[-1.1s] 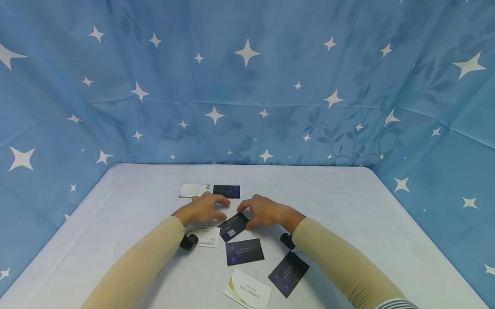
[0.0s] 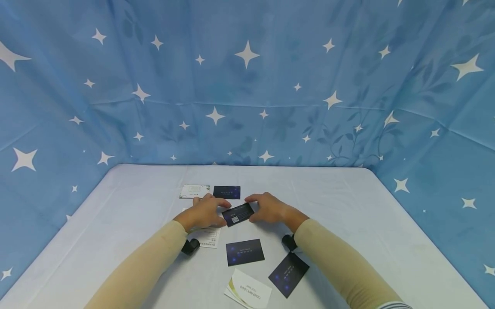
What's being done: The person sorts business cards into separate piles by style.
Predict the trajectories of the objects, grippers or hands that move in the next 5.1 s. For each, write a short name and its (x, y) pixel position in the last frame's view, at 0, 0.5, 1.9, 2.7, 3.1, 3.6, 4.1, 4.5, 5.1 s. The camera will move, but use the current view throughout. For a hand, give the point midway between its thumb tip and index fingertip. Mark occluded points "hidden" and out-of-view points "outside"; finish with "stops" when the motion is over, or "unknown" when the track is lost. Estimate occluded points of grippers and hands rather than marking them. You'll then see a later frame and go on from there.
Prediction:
dark business card with QR code: (238, 215) (237, 213) (226, 192) (226, 192) (226, 192) (226, 192) (226, 192) (226, 192) hidden
dark blue business card: (245, 251) (245, 251) (245, 251) (245, 251) (245, 251) (244, 250) (243, 246) (238, 222) (227, 192)
left hand: (232, 218) (233, 217) (221, 190) (230, 209) (233, 242) (236, 255) (235, 250) (230, 225) (222, 192)
right hand: (250, 210) (249, 210) (238, 190) (242, 205) (250, 236) (255, 247) (255, 246) (250, 221) (238, 192)

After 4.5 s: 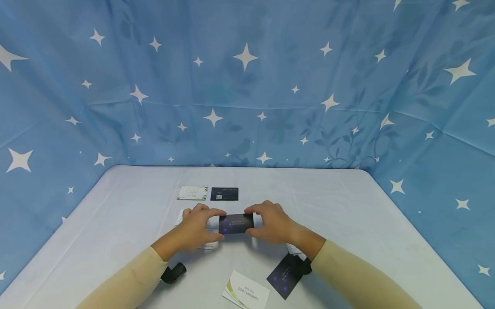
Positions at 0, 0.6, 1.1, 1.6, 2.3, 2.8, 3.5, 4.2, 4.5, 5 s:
dark blue business card: (236, 223) (225, 194) stops
dark blue business card: (286, 276) (286, 276) (286, 276) (286, 276) (286, 276) (286, 276) (282, 269) (264, 250) (261, 247) (250, 233)
left hand: (228, 226) (220, 193) (218, 192) (218, 193) (220, 193) (238, 217) (251, 246) (257, 254) (254, 249) (243, 235)
right hand: (248, 222) (236, 194) (234, 192) (233, 194) (233, 193) (256, 226) (282, 271) (266, 252) (263, 248) (263, 237)

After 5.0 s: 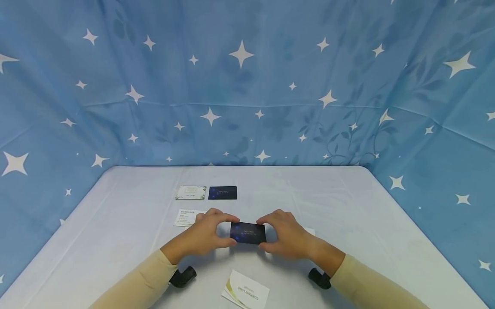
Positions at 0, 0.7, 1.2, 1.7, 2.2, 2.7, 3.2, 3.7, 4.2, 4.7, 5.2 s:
dark blue business card: (248, 233) (225, 194) stops
white business card with yellow curve: (308, 233) (308, 233) (308, 233) (308, 233) (308, 233) (308, 233) (308, 233) (308, 233) (308, 233) (292, 235) (276, 214)
left hand: (241, 234) (220, 195) (216, 192) (216, 191) (217, 191) (217, 191) (219, 191) (253, 209) (282, 233) (287, 236) (270, 215)
right hand: (261, 236) (240, 197) (234, 191) (234, 191) (238, 192) (237, 193) (244, 192) (276, 210) (306, 236) (304, 235) (286, 216)

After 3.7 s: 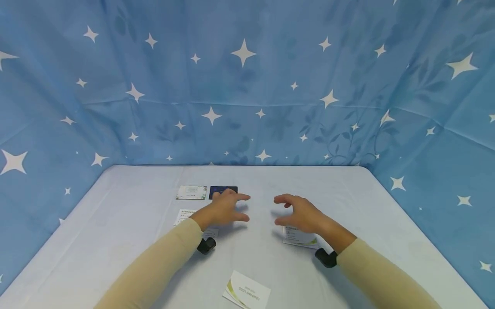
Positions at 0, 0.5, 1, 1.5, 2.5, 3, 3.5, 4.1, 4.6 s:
white business card with yellow curve: (301, 238) (301, 238) (295, 235) (278, 214) (252, 192) stops
pair of white business cards with yellow curves: (247, 291) (247, 291) (247, 291) (247, 291) (247, 291) (247, 291) (247, 291) (247, 291) (248, 274)
left hand: (254, 209) (283, 233) (288, 236) (271, 215) (247, 191) (246, 191) (249, 201) (244, 243) (242, 261)
right hand: (278, 210) (307, 236) (305, 235) (287, 216) (261, 191) (261, 191) (260, 201) (257, 274) (259, 283)

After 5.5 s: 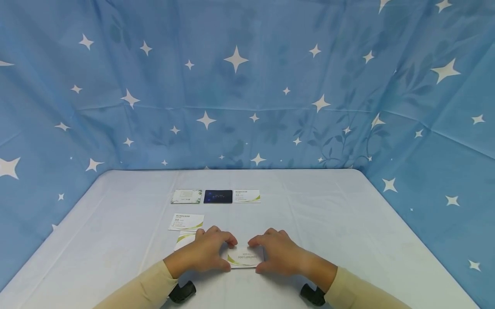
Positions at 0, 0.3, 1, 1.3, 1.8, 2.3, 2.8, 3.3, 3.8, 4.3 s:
pair of white business cards with yellow curves: (244, 257) (244, 255) (244, 235) (245, 208) (246, 194) stops
left hand: (237, 260) (236, 257) (237, 236) (239, 208) (241, 194) (241, 195) (240, 194) (214, 207) (187, 221) (183, 221)
right hand: (255, 260) (257, 254) (258, 234) (258, 206) (258, 193) (257, 194) (256, 194) (238, 202) (205, 216) (201, 220)

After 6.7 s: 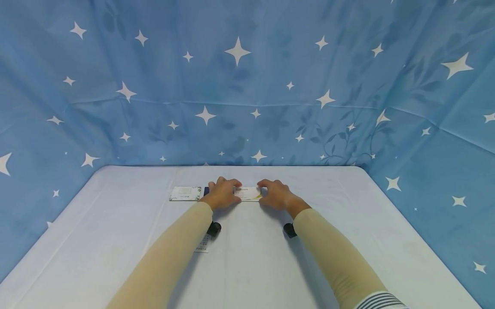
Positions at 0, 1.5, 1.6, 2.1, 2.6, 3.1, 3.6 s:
left hand: (246, 194) (210, 214) (206, 219) (193, 238) (191, 241) (190, 239) (192, 245)
right hand: (262, 194) (229, 212) (222, 218) (207, 242) stops

